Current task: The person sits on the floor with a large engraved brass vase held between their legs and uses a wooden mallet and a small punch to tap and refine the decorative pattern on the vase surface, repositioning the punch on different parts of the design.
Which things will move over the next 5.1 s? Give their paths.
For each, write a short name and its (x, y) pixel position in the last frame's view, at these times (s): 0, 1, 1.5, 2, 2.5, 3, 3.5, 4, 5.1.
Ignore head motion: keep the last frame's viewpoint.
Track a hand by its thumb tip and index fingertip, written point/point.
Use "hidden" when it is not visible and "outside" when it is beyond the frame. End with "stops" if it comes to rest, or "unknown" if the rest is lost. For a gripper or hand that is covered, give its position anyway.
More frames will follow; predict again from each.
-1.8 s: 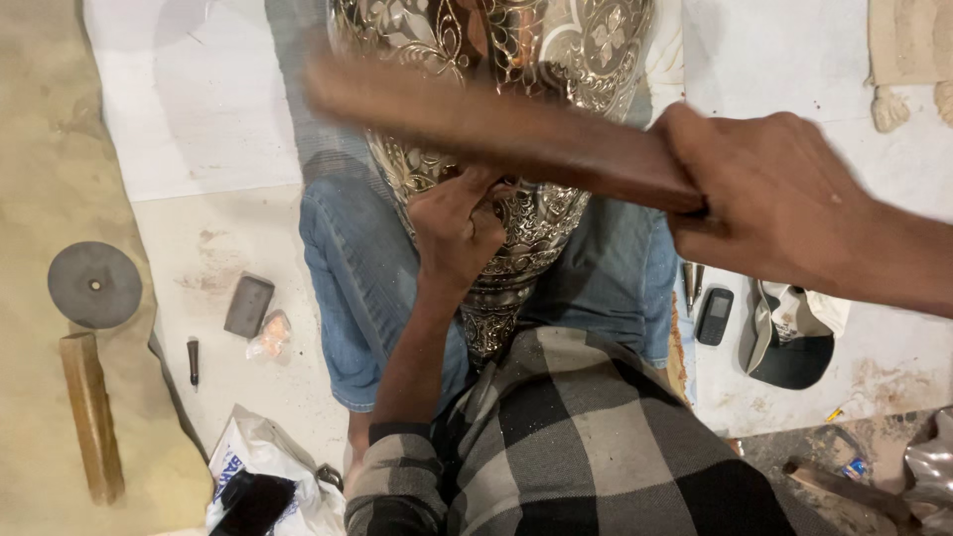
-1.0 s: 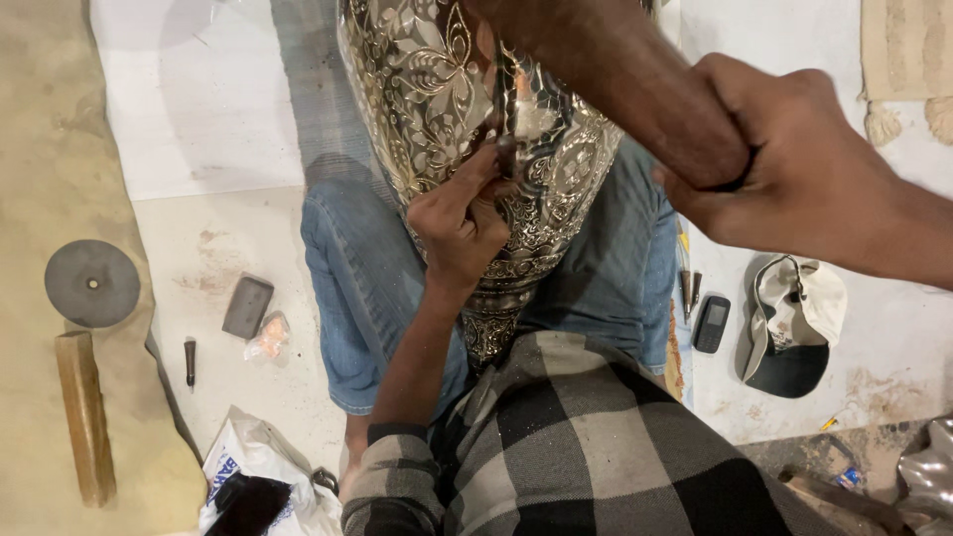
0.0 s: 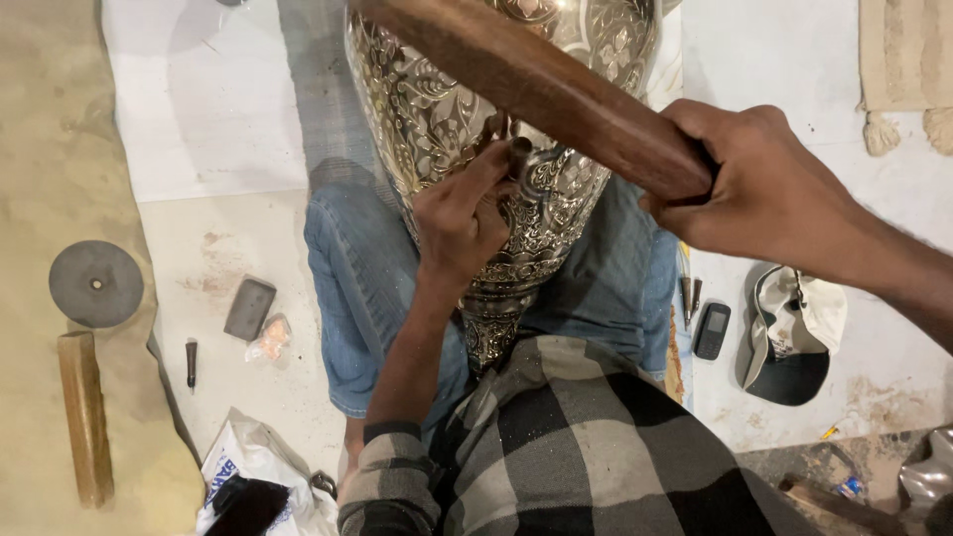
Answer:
dark wooden mallet stick: (543, 86) (527, 89) (538, 88) (559, 120) (556, 118) (645, 54) (544, 77) (541, 104) (606, 70)
right hand: (653, 209)/(664, 175) (674, 204)/(679, 154) (676, 200)/(691, 154) (706, 213)/(700, 171) (711, 211)/(718, 164) (664, 153)/(706, 116) (669, 191)/(668, 157) (720, 177)/(708, 137) (668, 180)/(696, 140)

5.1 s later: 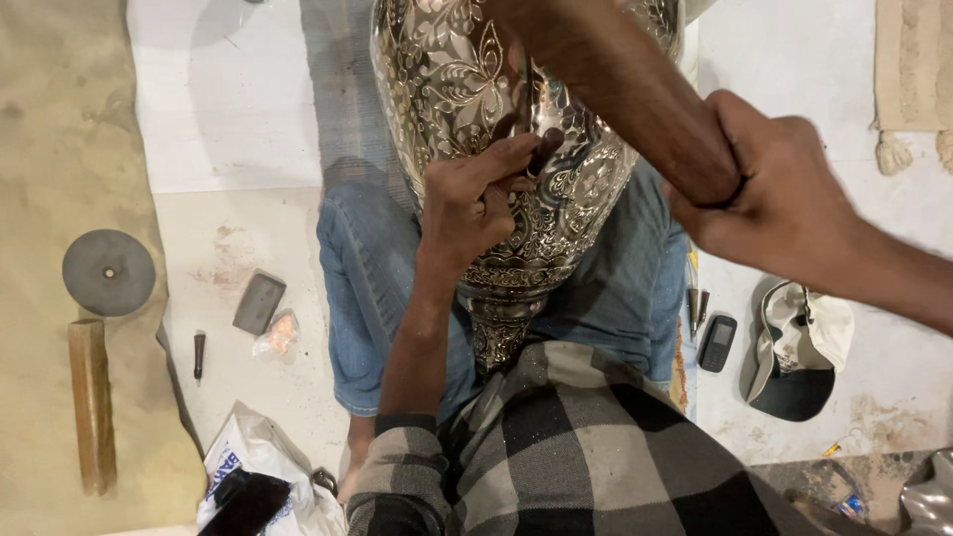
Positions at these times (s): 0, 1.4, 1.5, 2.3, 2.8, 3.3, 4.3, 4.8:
dark wooden mallet stick: (625, 82) (597, 112) (601, 96) (632, 79) (642, 108) (610, 267) (426, 276) (468, 244)
small metal punch: (543, 152) (549, 157) (552, 151) (552, 141) (454, 146) (465, 208) hidden hidden
left hand: (496, 172)/(532, 136) (496, 169)/(540, 145) (504, 151)/(540, 135) (507, 156)/(534, 134) (469, 146)/(465, 127) (497, 212)/(463, 182) (501, 240)/(473, 224) (503, 247)/(476, 230)
right hand: (683, 192)/(712, 154) (715, 221)/(729, 182) (724, 221)/(731, 173) (698, 187)/(700, 152) (631, 226)/(650, 194) (580, 318)/(604, 301) (591, 232)/(585, 195) (550, 219)/(581, 196)

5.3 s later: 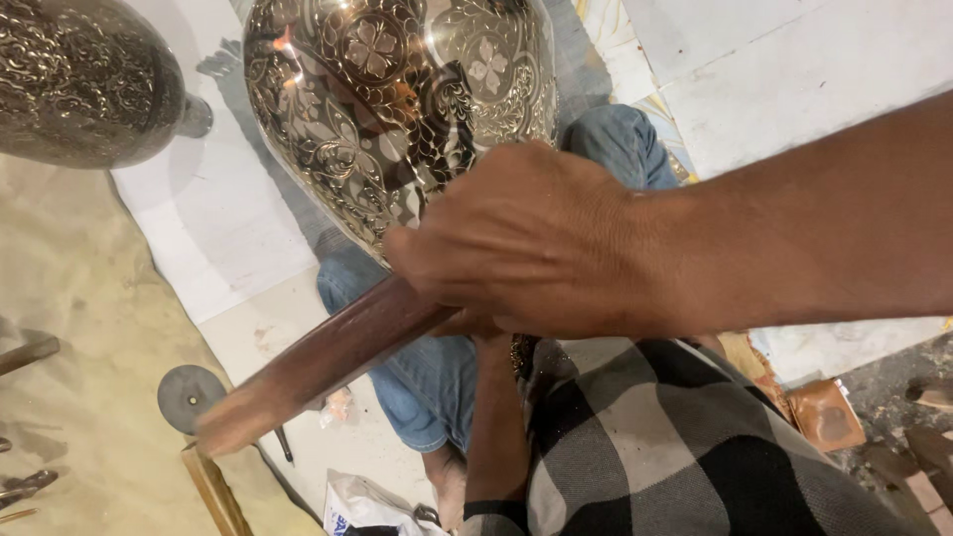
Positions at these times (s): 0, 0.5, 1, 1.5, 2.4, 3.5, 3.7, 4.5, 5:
dark wooden mallet stick: (380, 325) (391, 305) (413, 289) (420, 270) (397, 255) (274, 201) (452, 89) (433, 237) (380, 252)
small metal punch: hidden hidden hidden hidden hidden (374, 253) (414, 229) hidden hidden
left hand: (483, 256)/(458, 248) (476, 257)/(453, 250) (467, 257)/(449, 251) (449, 257)/(440, 254) (439, 267)/(432, 262) (419, 240)/(385, 233) (430, 213)/(414, 200) (450, 247)/(452, 263) (452, 251)/(457, 275)
right hand: (461, 267)/(474, 222) (467, 252)/(505, 221) (441, 252)/(490, 209) (498, 221)/(507, 190) (483, 185)/(503, 166) (486, 241)/(460, 194) (550, 209)/(523, 141) (566, 196)/(504, 152) (534, 203)/(482, 168)

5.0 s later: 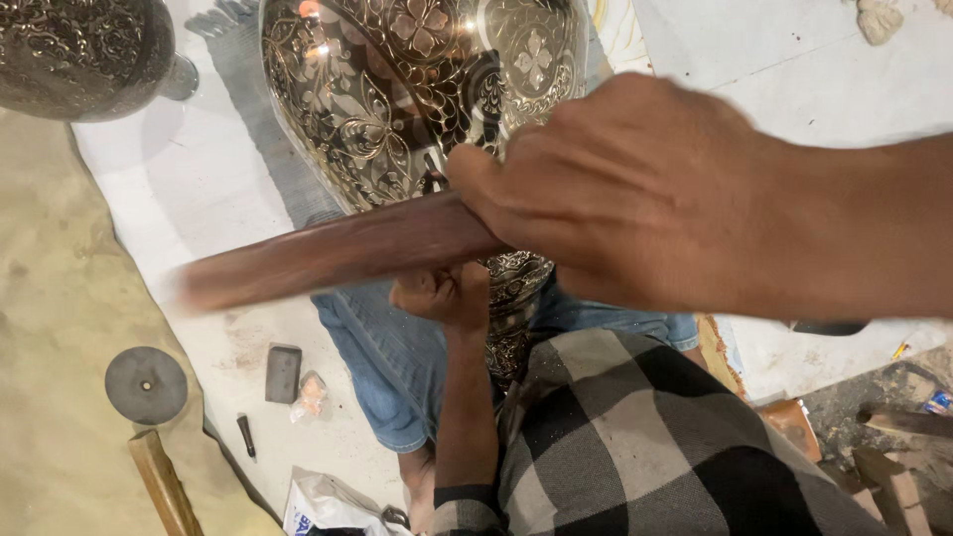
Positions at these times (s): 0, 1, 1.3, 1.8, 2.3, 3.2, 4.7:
dark wooden mallet stick: (395, 241) (413, 230) (391, 244) (409, 234) (425, 213) (437, 92) (438, 187)
left hand: (450, 247)/(453, 272) (445, 245)/(448, 247) (457, 248)/(453, 250) (447, 243)/(449, 248) (441, 235)/(437, 223) (442, 187)/(434, 158) (437, 206)/(436, 186)
right hand: (560, 205)/(510, 164) (563, 185)/(508, 153) (586, 186)/(536, 147) (564, 192)/(528, 161) (574, 186)/(559, 148) (577, 201)/(547, 133) (622, 165)/(566, 120)

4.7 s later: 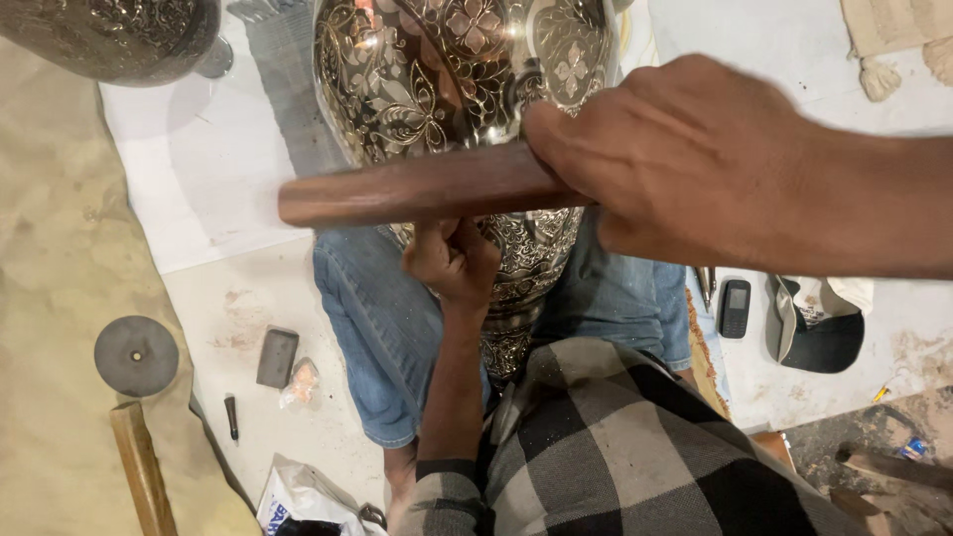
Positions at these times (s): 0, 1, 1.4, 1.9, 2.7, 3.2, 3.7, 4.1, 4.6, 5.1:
dark wooden mallet stick: (462, 183) (461, 175) (455, 174) (380, 124) (467, 86) (652, 257) (638, 184) (578, 143) (606, 73) (496, 82)
small metal punch: hidden hidden hidden (455, 188) (370, 207) (328, 312) (465, 138) (487, 146) stops
left hand: (454, 205)/(455, 185) (457, 202)/(455, 182) (463, 204)/(458, 180) (459, 194)/(446, 167) (408, 195)/(378, 184) (353, 304)/(322, 300) (477, 157)/(465, 123) (478, 173)/(481, 128) (475, 177)/(475, 133) (471, 168)/(474, 129)
right hand: (639, 179)/(590, 132) (648, 180)/(597, 113) (631, 177)/(575, 102) (638, 170)/(608, 113) (621, 169)/(610, 131) (618, 316)/(630, 298) (611, 297)/(620, 272) (611, 255)/(626, 232) (632, 184)/(649, 145) (658, 155)/(655, 114)

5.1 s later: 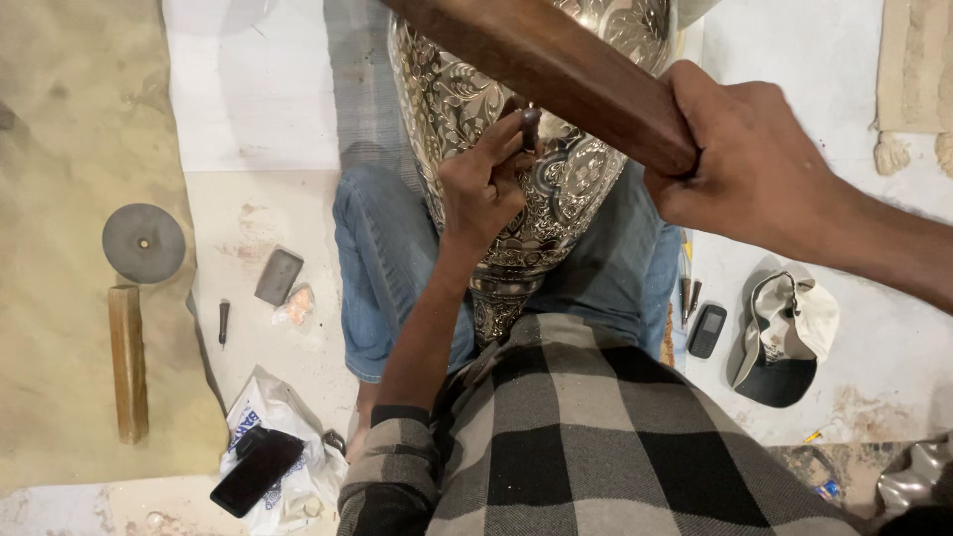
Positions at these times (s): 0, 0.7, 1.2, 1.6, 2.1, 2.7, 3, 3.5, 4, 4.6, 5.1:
dark wooden mallet stick: (551, 67) (543, 84) (552, 91) (573, 78) (608, 77) (580, 102) (566, 64) (578, 46) (542, 51) (532, 37) (551, 67)
left hand: (505, 143)/(518, 106) (505, 139)/(529, 111) (507, 148)/(530, 113) (502, 153)/(531, 106) (506, 151)/(539, 113) (504, 141)/(530, 99) (506, 133)/(532, 104) (514, 119)/(524, 99) (500, 137)/(521, 100) (502, 139)/(526, 99) (500, 136)/(528, 104)
right hand: (678, 170)/(685, 133) (680, 167)/(686, 125) (684, 186)/(693, 139) (683, 190)/(696, 145) (699, 202)/(712, 162) (698, 174)/(715, 137) (694, 166)/(697, 124) (658, 170)/(658, 113) (670, 162)/(670, 115) (677, 165)/(675, 126) (678, 170)/(679, 132)

